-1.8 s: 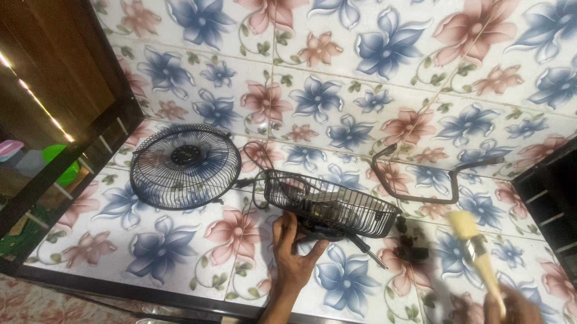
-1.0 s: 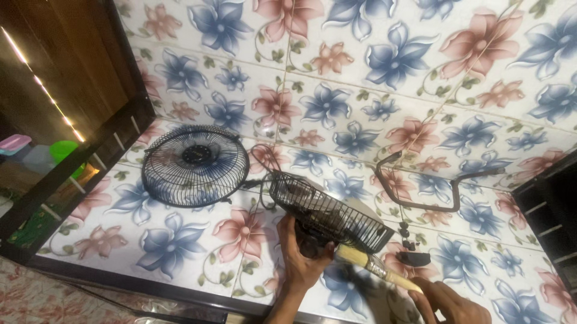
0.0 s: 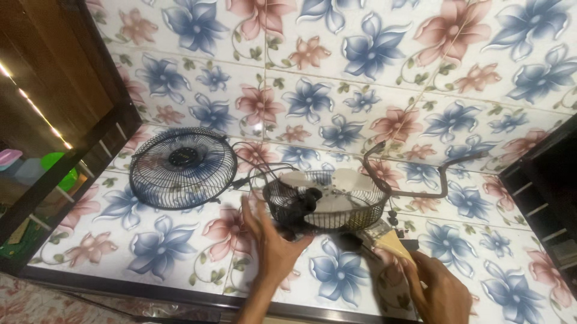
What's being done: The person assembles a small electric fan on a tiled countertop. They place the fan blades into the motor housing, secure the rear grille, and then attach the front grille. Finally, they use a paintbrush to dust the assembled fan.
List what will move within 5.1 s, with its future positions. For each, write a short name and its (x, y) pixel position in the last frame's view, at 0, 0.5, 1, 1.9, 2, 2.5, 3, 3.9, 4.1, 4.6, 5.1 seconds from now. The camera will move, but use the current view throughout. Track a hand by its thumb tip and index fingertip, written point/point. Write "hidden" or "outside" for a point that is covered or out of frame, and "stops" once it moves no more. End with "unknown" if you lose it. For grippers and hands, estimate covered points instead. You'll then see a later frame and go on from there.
black fan body with rear grille and blades: (325, 202) (329, 186) (333, 180) (327, 181) (330, 178) (328, 177) (324, 172) (315, 173) (315, 176) (308, 178) (303, 177)
wide paintbrush with orange-tipped handle: (388, 241) (384, 231) (397, 219) (349, 237) (388, 224) (370, 218) (345, 226) (400, 198) (346, 222) (353, 212) (365, 197)
left hand: (308, 235)/(259, 202) (334, 208)/(319, 210) (328, 195)/(316, 200) (333, 197)/(314, 203) (335, 194)/(318, 203) (332, 194)/(316, 204) (326, 192)/(311, 202) (303, 186)/(290, 199) (299, 186)/(287, 198) (279, 191)/(263, 201) (273, 190)/(255, 202)
right hand: (406, 262)/(414, 254) (405, 258)/(400, 247) (395, 220)/(393, 211) (355, 258)/(349, 248) (373, 245)/(371, 237) (354, 244)/(352, 238) (342, 241)/(339, 237) (398, 213)/(393, 209) (370, 229)/(361, 230) (378, 212)/(370, 212) (383, 205)/(377, 207)

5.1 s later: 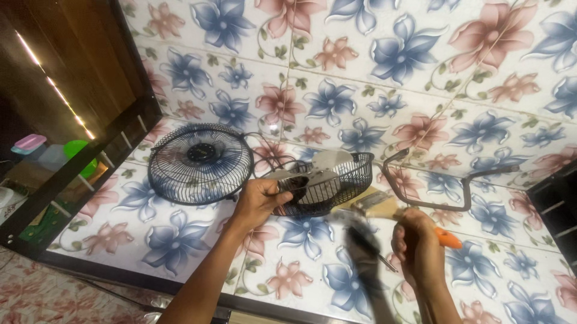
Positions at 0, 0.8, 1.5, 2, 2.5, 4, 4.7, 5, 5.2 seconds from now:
black fan body with rear grille and blades: (321, 184) (318, 186) (314, 184) (311, 176) (311, 171) (328, 189) (331, 185) stops
wide paintbrush with orange-tipped handle: (386, 209) (387, 204) (371, 242) (393, 237) hidden (357, 254) (358, 249) (338, 247) (333, 282)
left hand: (290, 195)/(271, 207) (283, 195)/(260, 204) (275, 192)/(250, 195) (268, 179)/(243, 183) (266, 176)/(243, 182) (305, 201)/(276, 209) (311, 196)/(282, 203) (309, 190)/(281, 198) (306, 184)/(276, 194)
right hand: (405, 218)/(398, 220) (393, 210)/(388, 207) (402, 223)/(394, 228) (351, 176)/(349, 181) (338, 170)/(336, 174) (394, 241)/(384, 240) (386, 252)/(379, 250) (368, 256)/(364, 254) (365, 271)/(362, 269)

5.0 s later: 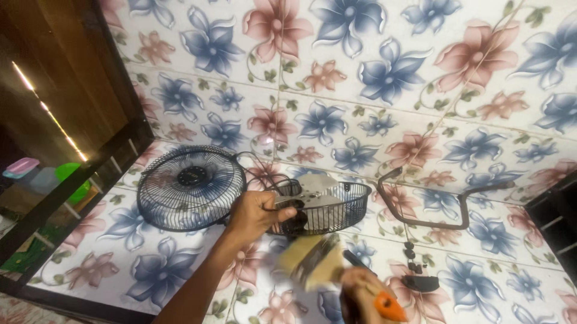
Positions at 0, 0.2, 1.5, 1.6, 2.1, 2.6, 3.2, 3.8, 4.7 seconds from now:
black fan body with rear grille and blades: (314, 205) (313, 201) (326, 201) (324, 199) (325, 203) (324, 203) (322, 229) (324, 232) (323, 214)
wide paintbrush with orange-tipped handle: (328, 265) (324, 301) (368, 246) (386, 244) (407, 252) (406, 252) (383, 286) (379, 293) (313, 289)
left hand: (294, 209)/(267, 218) (291, 203)/(262, 214) (354, 198)/(319, 214) (359, 199)/(323, 213) (371, 204)/(338, 218) (372, 206)/(337, 216) (365, 287)/(339, 267) (276, 265)/(273, 241) (339, 235)/(305, 232)
right hand: (358, 274)/(354, 271) (356, 289)/(353, 287) (377, 264)/(370, 261) (379, 267)/(373, 265) (392, 268)/(390, 267) (406, 271)/(405, 268) (365, 298)/(373, 297) (362, 310)/(369, 308) (363, 295)/(349, 298)

